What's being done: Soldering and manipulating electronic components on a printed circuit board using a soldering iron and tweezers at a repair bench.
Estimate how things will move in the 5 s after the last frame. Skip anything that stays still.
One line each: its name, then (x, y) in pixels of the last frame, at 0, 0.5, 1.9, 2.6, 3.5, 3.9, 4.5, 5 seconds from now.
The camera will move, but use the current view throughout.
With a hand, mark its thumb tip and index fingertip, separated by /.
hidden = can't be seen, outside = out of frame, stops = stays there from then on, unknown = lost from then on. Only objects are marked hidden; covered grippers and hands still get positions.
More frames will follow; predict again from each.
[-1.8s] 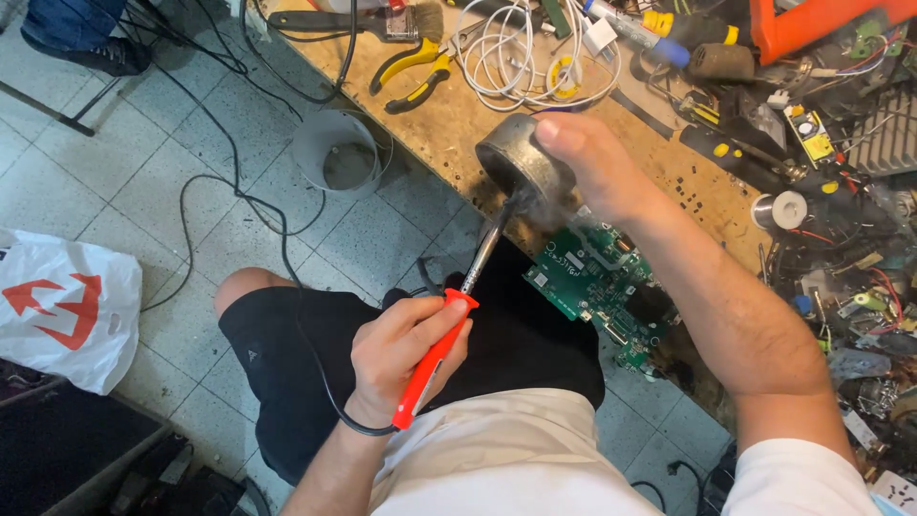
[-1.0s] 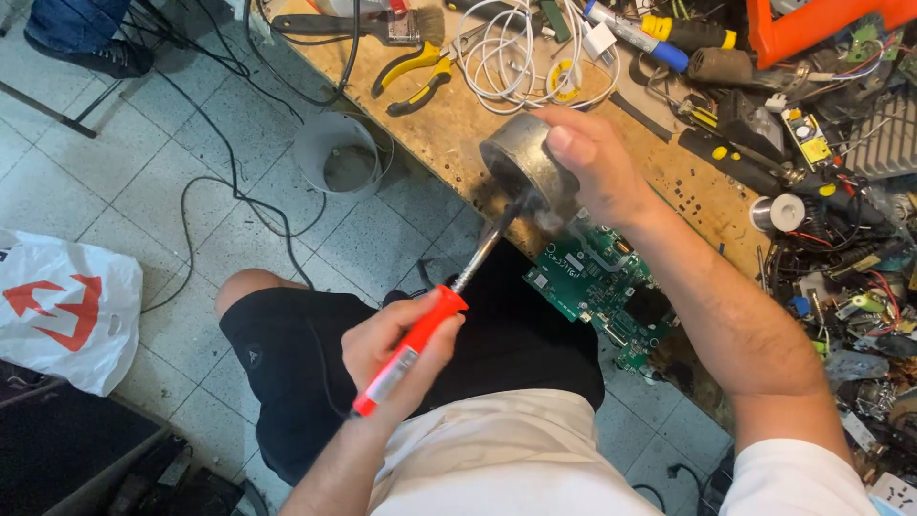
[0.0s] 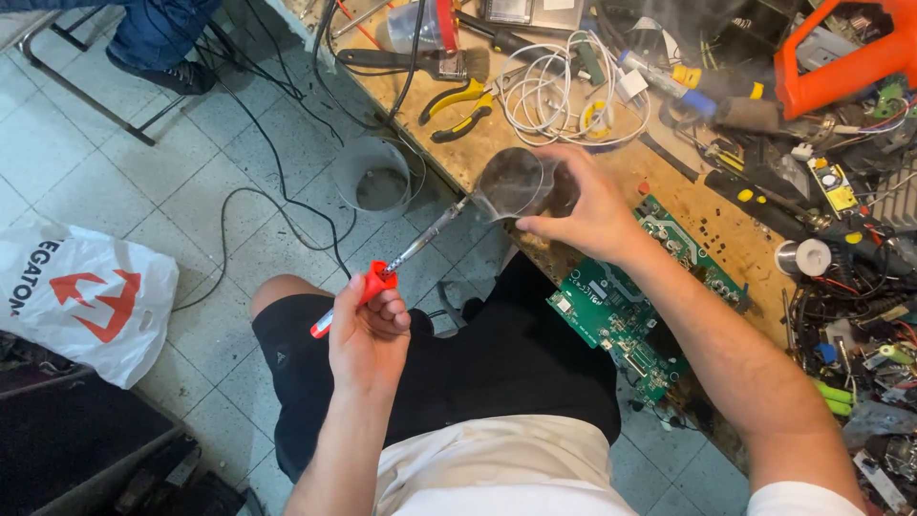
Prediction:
red-handled soldering iron: (381, 277) (398, 261) (403, 279) (340, 264) (326, 271) (327, 283) (395, 296) (429, 283)
round metal tin of tip-cleaning wool: (516, 183) (514, 183) (504, 173) stops
small yellow and white desoldering wick spool: (596, 118) (596, 118) (596, 118) (596, 118) (596, 118) (597, 118) (581, 220) (566, 219)
left hand: (356, 281)/(376, 284) (394, 267)/(389, 248) (413, 299)/(403, 277) (317, 265)/(326, 267) (300, 269)/(311, 280) (298, 278)/(315, 291) (393, 300)/(384, 293) (436, 287)/(423, 275)
right hand: (520, 229)/(534, 154) (527, 227)/(537, 153) (517, 219)/(524, 145) (507, 220)/(525, 153) (593, 184)/(606, 192) (601, 124)/(607, 88) (578, 222)/(576, 208) (559, 224)/(554, 216)

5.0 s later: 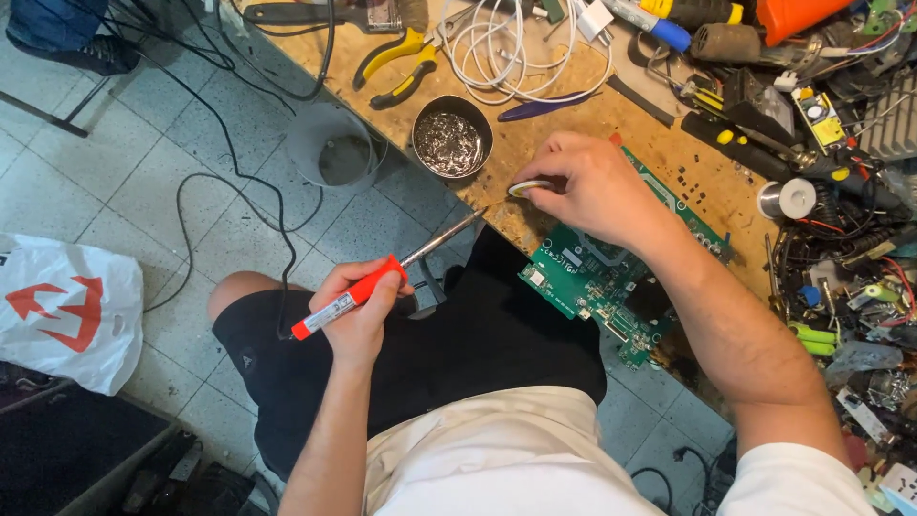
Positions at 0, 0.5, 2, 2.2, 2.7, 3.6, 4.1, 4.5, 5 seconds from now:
red-handled soldering iron: (391, 271) (386, 270) (352, 274) (367, 283) (381, 263) (377, 258) (323, 288) (322, 299) (308, 280)
small yellow and white desoldering wick spool: (532, 188) (528, 186) (529, 179) (529, 180) (526, 179) (524, 181) (539, 179) (566, 151) (560, 138)
left hand: (399, 274)/(385, 263) (395, 275)/(381, 262) (363, 294)/(340, 274) (380, 291)/(352, 281) (383, 261)/(363, 270) (377, 254)/(358, 265) (307, 299)/(302, 285) (327, 324)/(294, 302) (293, 295)/(292, 275)
right hand: (526, 191)/(520, 183) (522, 192)/(515, 183) (527, 181)/(520, 169) (527, 183)/(518, 170) (522, 184)/(512, 174) (523, 184)/(512, 174) (534, 184)/(527, 170) (564, 158)/(560, 136) (561, 142)/(563, 122)

